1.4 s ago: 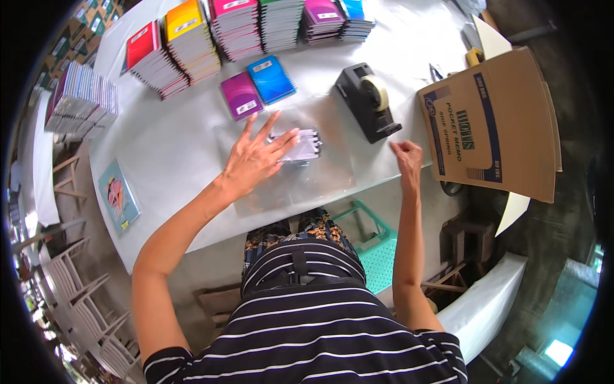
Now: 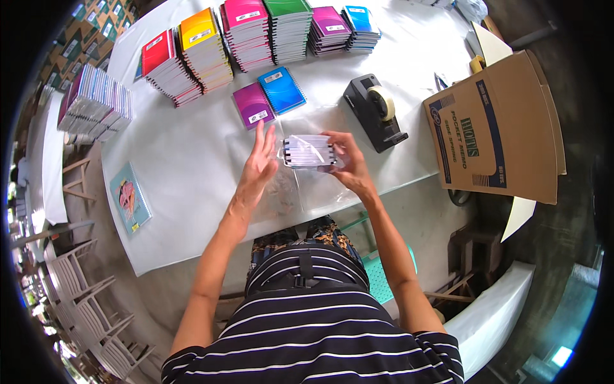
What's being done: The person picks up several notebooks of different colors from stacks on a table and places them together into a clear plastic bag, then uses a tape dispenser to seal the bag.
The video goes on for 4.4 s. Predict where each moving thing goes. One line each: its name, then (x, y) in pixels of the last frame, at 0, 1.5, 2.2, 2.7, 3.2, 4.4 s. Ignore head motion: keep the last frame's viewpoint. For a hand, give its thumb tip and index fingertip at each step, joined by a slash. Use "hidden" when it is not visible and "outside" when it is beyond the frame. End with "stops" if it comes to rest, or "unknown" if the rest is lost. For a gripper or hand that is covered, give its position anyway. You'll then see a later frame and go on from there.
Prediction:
left hand: (280, 164)/(261, 124) (294, 174)/(307, 153) (302, 170)/(308, 155) (304, 161)/(308, 148) (306, 156)/(312, 126) (302, 151)/(311, 143)
right hand: (319, 173)/(328, 138) (351, 158)/(354, 136) (323, 170)/(321, 157) (321, 157)/(322, 151) (319, 150)/(327, 132) (322, 155)/(321, 148)

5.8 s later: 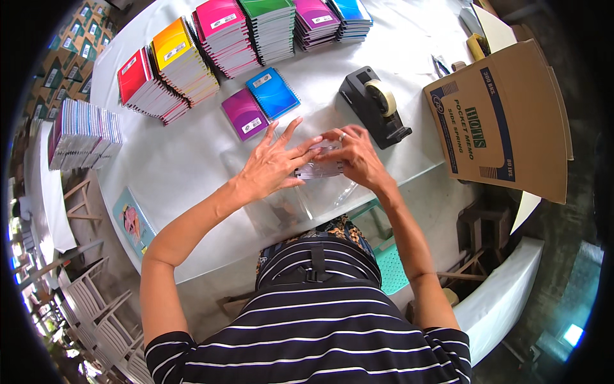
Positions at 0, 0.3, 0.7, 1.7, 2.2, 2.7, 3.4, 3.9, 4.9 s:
left hand: (299, 183)/(323, 150) (299, 183)/(325, 155) (295, 182)/(320, 155) (305, 179)/(325, 156) (306, 178)/(326, 155) (311, 184)/(328, 150) (316, 174)/(329, 125) (312, 178)/(325, 128) (318, 175)/(324, 118)
right hand: (342, 163)/(318, 159) (404, 127)/(404, 117) (405, 127)/(402, 131) (321, 183)/(319, 188) (323, 174)/(321, 187) (321, 178)/(317, 187) (341, 185)/(344, 175) (405, 124)/(408, 124) (322, 171)/(331, 166)

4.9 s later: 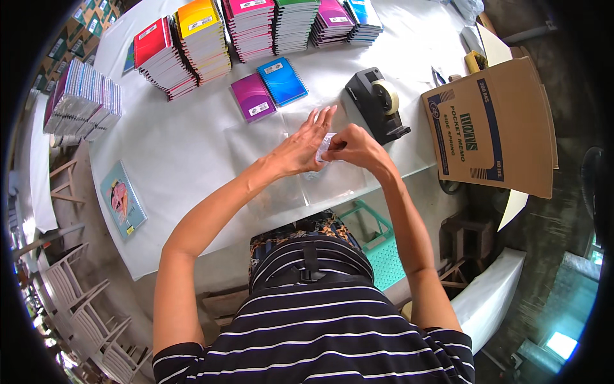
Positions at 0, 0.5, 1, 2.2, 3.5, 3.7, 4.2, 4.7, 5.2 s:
plastic-wrapped notebook bundle: (325, 150) (316, 147) (328, 159) (51, 102) (46, 110) stops
clear plastic sheet: hidden hidden (300, 170) (300, 170) (300, 170) (314, 156) (317, 157) (324, 156) (321, 161)
left hand: (319, 162)/(332, 107) (325, 167)/(329, 106) (307, 166)/(316, 145) (41, 110)/(49, 98) (287, 190)/(293, 164) (291, 181)/(294, 154) (326, 187)/(339, 169) (320, 177)/(335, 153) (336, 191)/(340, 170)
right hand: (326, 156)/(334, 153) (326, 156)/(337, 142) (353, 137)/(336, 166) (50, 96)/(58, 86) (329, 146)/(322, 129) (343, 55)/(337, 38) (337, 45)/(331, 32) (360, 159)/(344, 161) (380, 186)/(360, 188)

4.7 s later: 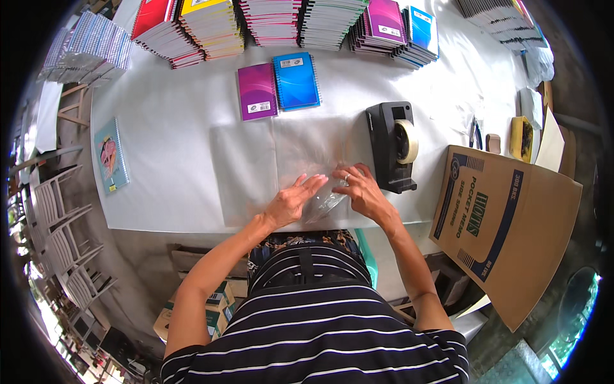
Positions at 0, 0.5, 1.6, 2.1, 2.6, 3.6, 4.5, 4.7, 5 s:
clear plastic sheet: (319, 173) (316, 174) (306, 173) stops
purple spiral notebook: (386, 19) (386, 19) (386, 38) (249, 84) (263, 81) hidden hidden hidden hidden
green spiral notebook: outside outside outside outside outside (228, 89) (206, 74) (198, 76) (188, 80)
pink spiral notebook: outside outside outside outside outside outside (186, 89) (185, 100) (182, 126)
yellow spiral notebook: outside outside outside outside outside outside outside (172, 62) (163, 92)
left hand: (304, 199)/(327, 182) (316, 215)/(328, 196) (305, 88)/(332, 95) (214, 73)/(289, 70) (255, 96)/(266, 73) (215, 87)/(233, 77) (166, 84)/(193, 73) (165, 83)/(189, 69) (162, 99)/(179, 82)
right hand: (353, 193)/(336, 190) (364, 225)/(342, 220) (435, 58)/(428, 48) (317, 71)/(307, 68) (341, 1)/outside outside (234, 3)/outside (213, 73)/(189, 68) (159, 49)/(146, 36)

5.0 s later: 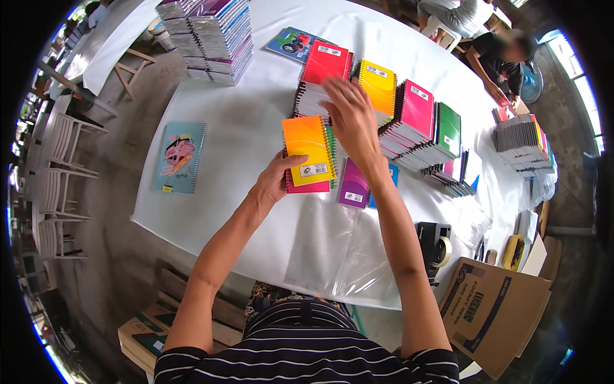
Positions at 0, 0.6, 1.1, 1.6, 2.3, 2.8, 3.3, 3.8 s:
pink spiral notebook: (307, 187) (291, 196) (306, 197) (319, 214) (341, 207) (360, 210) (377, 208) (365, 211)
yellow spiral notebook: (308, 150) (319, 147) (321, 191) hidden hidden hidden hidden hidden
red spiral notebook: (326, 63) (294, 152) (314, 155) (321, 135) hidden hidden hidden hidden
yellow spiral notebook: (377, 87) (377, 87) (368, 92) (321, 172) (343, 166) (374, 196) (385, 201) (368, 206)
pink spiral notebook: (417, 108) (417, 108) (417, 108) (417, 108) (420, 109) (361, 164) (381, 165) hidden
green spiral notebook: (448, 130) (448, 130) (448, 130) (448, 130) (448, 130) (448, 130) (427, 147) (367, 169)
left hand: (306, 155)/(312, 145) (285, 151)/(301, 150) (297, 147)/(319, 150) (316, 178)/(327, 166) (333, 160)/(346, 160) (345, 159)/(357, 162) (366, 162)/(373, 162) (357, 172)/(364, 166)
right hand: (327, 112)/(324, 92) (308, 171)/(300, 156) (395, 112)/(386, 97) (383, 143)/(370, 126) (419, 131)/(418, 115) (392, 174)/(399, 154) (422, 180)/(425, 164) (418, 135)/(429, 119)

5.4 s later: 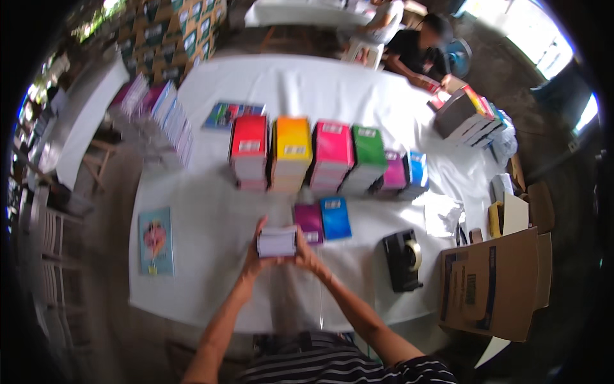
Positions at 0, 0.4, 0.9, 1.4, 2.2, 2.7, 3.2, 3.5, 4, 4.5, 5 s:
pink-topped stack of spiral notebooks: (277, 242) (286, 240) (286, 243) (285, 241) (282, 240) (287, 242) (321, 242) (320, 241) (293, 264) stops
left hand: (283, 257)/(265, 218) (252, 230)/(254, 200) (276, 234)/(270, 192) (277, 242)/(273, 196) (277, 248)/(280, 207) (271, 243)/(280, 219) (309, 236)/(318, 227) (314, 245)/(307, 216) (288, 283)/(281, 240) (286, 256)/(283, 213) (287, 264)/(287, 217)
right hand: (278, 259)/(289, 223) (283, 257)/(288, 232) (285, 257)/(286, 233) (285, 257)/(288, 232) (281, 256)/(287, 229) (289, 244)/(289, 228) (321, 246)/(325, 232) (318, 251)/(320, 224) (294, 276)/(297, 249) stops

